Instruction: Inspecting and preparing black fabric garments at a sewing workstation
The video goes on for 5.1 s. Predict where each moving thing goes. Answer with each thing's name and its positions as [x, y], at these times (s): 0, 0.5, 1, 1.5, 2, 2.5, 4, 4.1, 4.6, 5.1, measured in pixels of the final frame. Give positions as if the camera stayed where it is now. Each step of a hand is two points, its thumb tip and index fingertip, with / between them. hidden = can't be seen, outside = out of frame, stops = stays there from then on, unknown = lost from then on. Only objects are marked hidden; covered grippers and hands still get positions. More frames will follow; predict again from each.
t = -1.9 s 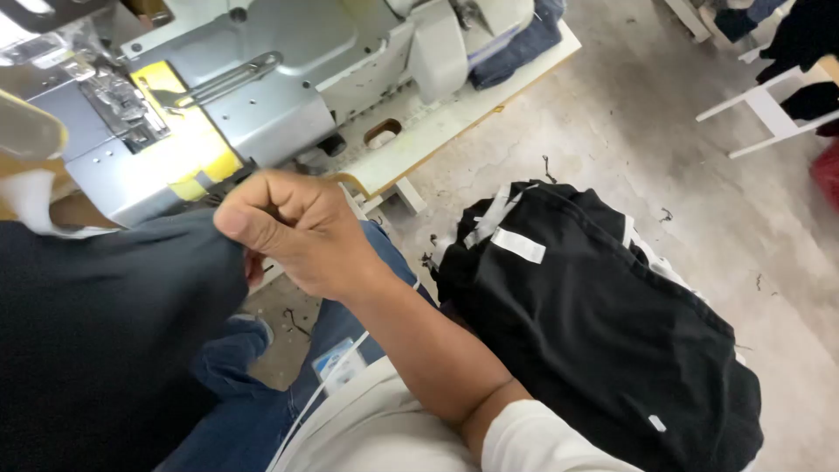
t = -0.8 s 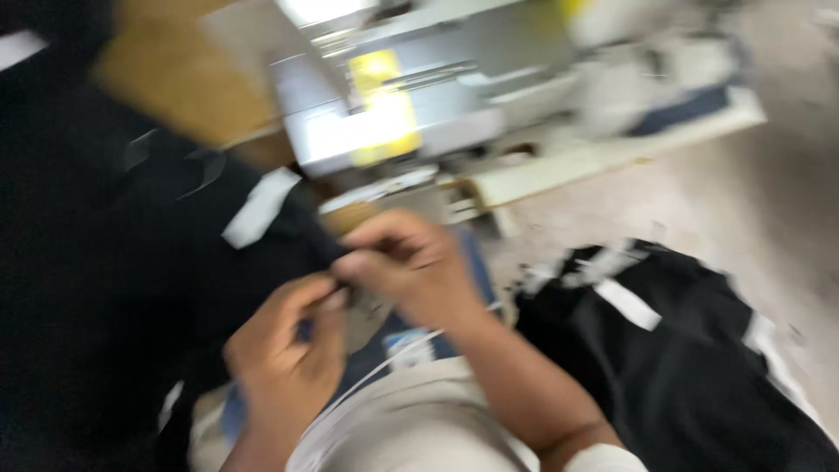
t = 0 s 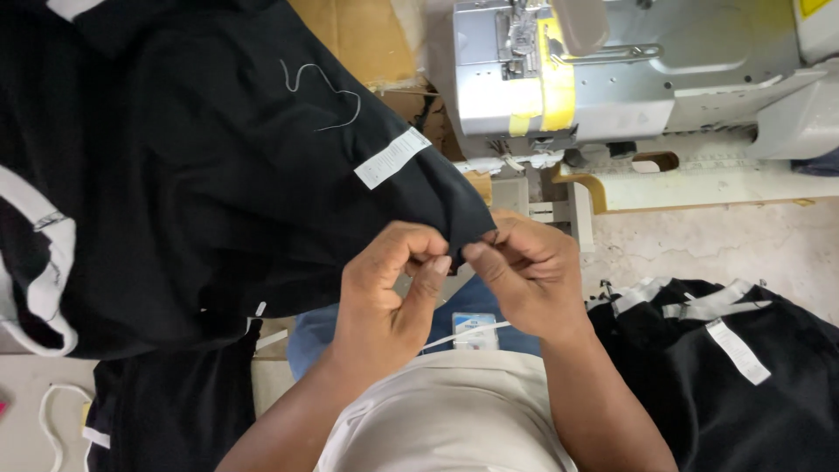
black T-shirt with white trim: [197, 184] [138, 181] [110, 184] [119, 176] [219, 163] [254, 152] [264, 185] [276, 184] [328, 188] [318, 203]
left hand: [441, 250]/[448, 251] [324, 239]/[318, 232] [338, 284]/[328, 271] [297, 227]/[296, 214] [489, 50]/[470, 55] outside [450, 61]/[424, 30] [433, 192]/[406, 162] [388, 298]/[389, 290] [226, 340]/[227, 325]
right hand: [467, 244]/[468, 246] [511, 199]/[501, 186] [480, 248]/[479, 223] [444, 286]/[457, 268] [515, 217]/[544, 235] [535, 142]/[528, 165] [477, 229]/[478, 213] [466, 267]/[467, 260] [486, 280]/[492, 277] [531, 265]/[536, 270]

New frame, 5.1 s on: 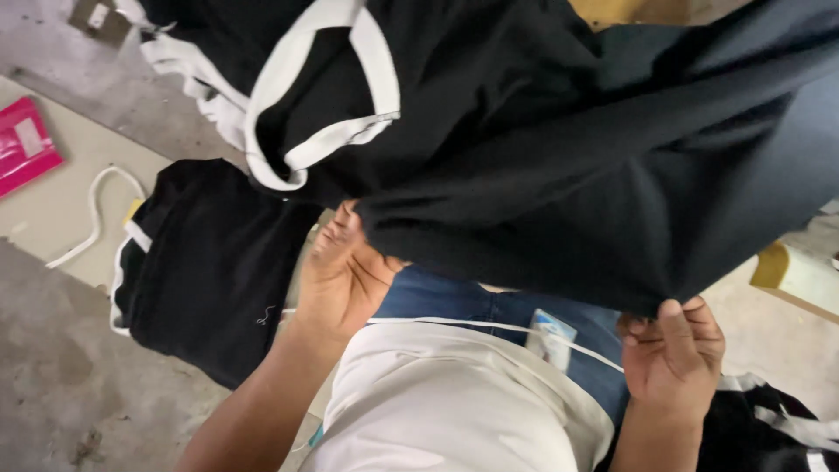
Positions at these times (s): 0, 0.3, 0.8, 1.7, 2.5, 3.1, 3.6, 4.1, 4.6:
black T-shirt with white trim: [505, 131] [499, 138] [506, 148] [527, 135] [574, 113] [562, 60] [596, 122] [606, 156] [718, 161]
left hand: [356, 223]/[360, 208] [327, 215]/[327, 214] [374, 278]/[381, 241] [485, 337]/[481, 330] [550, 362]/[546, 323] [737, 148]/[715, 89] [688, 16]/[646, 40] [431, 317]/[488, 302] [640, 150]/[629, 114]
right hand: [670, 304]/[671, 311] [666, 302]/[667, 309] [633, 321]/[641, 296] [772, 210]/[754, 199] [806, 183]/[796, 186] [808, 182]/[800, 184] [796, 181]/[793, 192] [801, 187]/[791, 184] outside/[804, 252]

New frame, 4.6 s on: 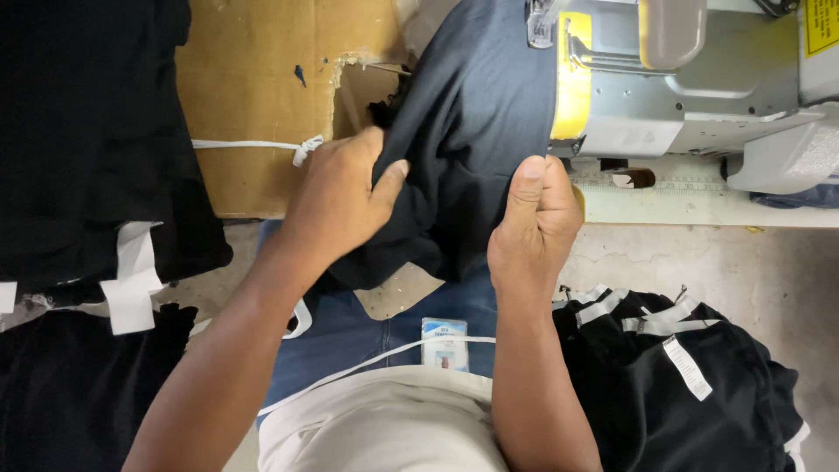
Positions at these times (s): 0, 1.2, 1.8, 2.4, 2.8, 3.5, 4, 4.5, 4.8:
black T-shirt with white trim: [452, 157] [383, 143] [305, 132] [407, 195] [440, 149] [454, 154] [440, 160] [436, 154] [458, 186]
right hand: [536, 160]/[540, 213] [514, 151]/[512, 158] [519, 149]/[510, 153] [521, 157]/[519, 165] [518, 157]/[521, 162] [518, 156]/[518, 168] [520, 158]/[541, 213] [524, 153]/[535, 208] [526, 153]/[522, 200]

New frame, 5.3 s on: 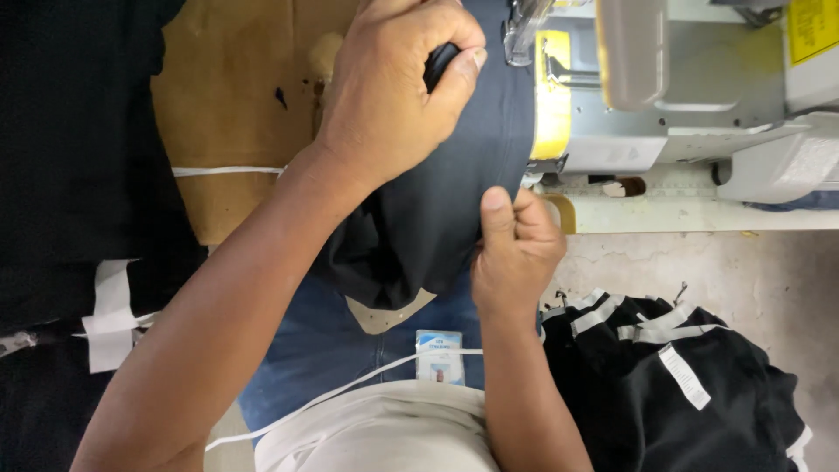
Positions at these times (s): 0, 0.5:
black T-shirt with white trim: [433, 190] [423, 170]
left hand: [469, 54]/[468, 64] [479, 37]/[470, 35]
right hand: [494, 194]/[485, 208] [455, 264]/[450, 270]

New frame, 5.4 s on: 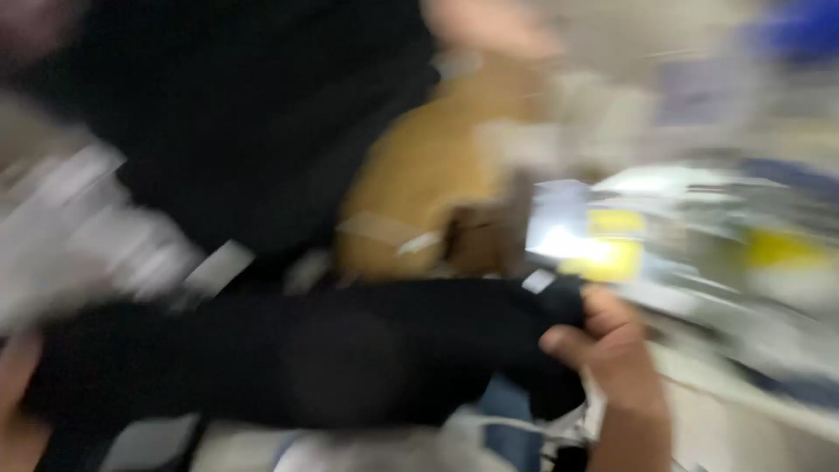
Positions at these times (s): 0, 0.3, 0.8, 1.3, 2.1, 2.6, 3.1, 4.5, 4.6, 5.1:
black T-shirt with white trim: [308, 354] outside outside stops
black T-shirt with white trim: [249, 118] [249, 118] [249, 118] [249, 118] [249, 118] [249, 118] [249, 118] [231, 160] [219, 137] [228, 127]
white cord: [505, 422] [505, 422] [505, 422] [319, 463] [121, 468] outside stops
right hand: [546, 342]/[550, 298] [303, 304]/[315, 273] [322, 380]/[320, 366] [466, 436]/[457, 425] [440, 392]/[437, 386] [466, 360]/[462, 360] [469, 337]/[464, 338] [480, 336]/[475, 336] [483, 338]/[478, 338] [433, 378]/[425, 360]

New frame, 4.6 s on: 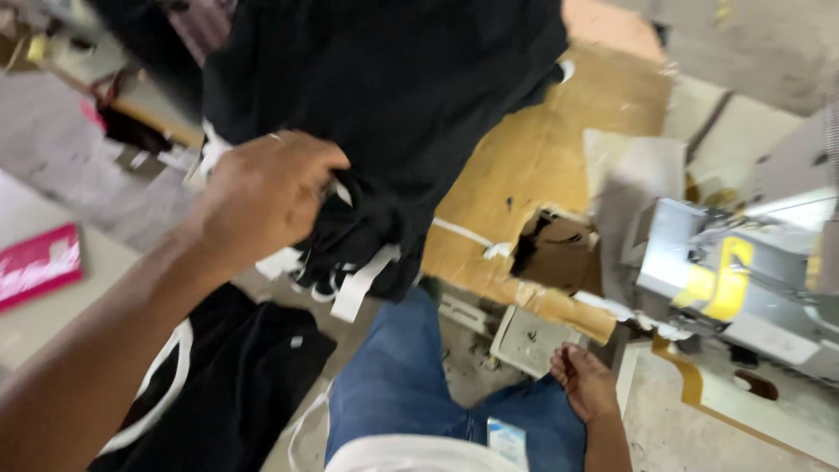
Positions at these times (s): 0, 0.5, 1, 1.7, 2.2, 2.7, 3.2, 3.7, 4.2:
black T-shirt with white trim: [367, 105] [388, 93] [431, 164] [592, 378] outside [468, 276] [424, 226] [429, 206] [442, 210]
left hand: [312, 177]/[345, 157] [533, 115]/[509, 135] [646, 247]/[625, 269] [470, 289]/[484, 276] unknown
right hand: [572, 350]/[565, 348] [523, 378]/[516, 357] [617, 300]/[635, 311] outside outside outside [682, 364]/[681, 386] [643, 332]/[645, 348] [652, 342]/[625, 335]

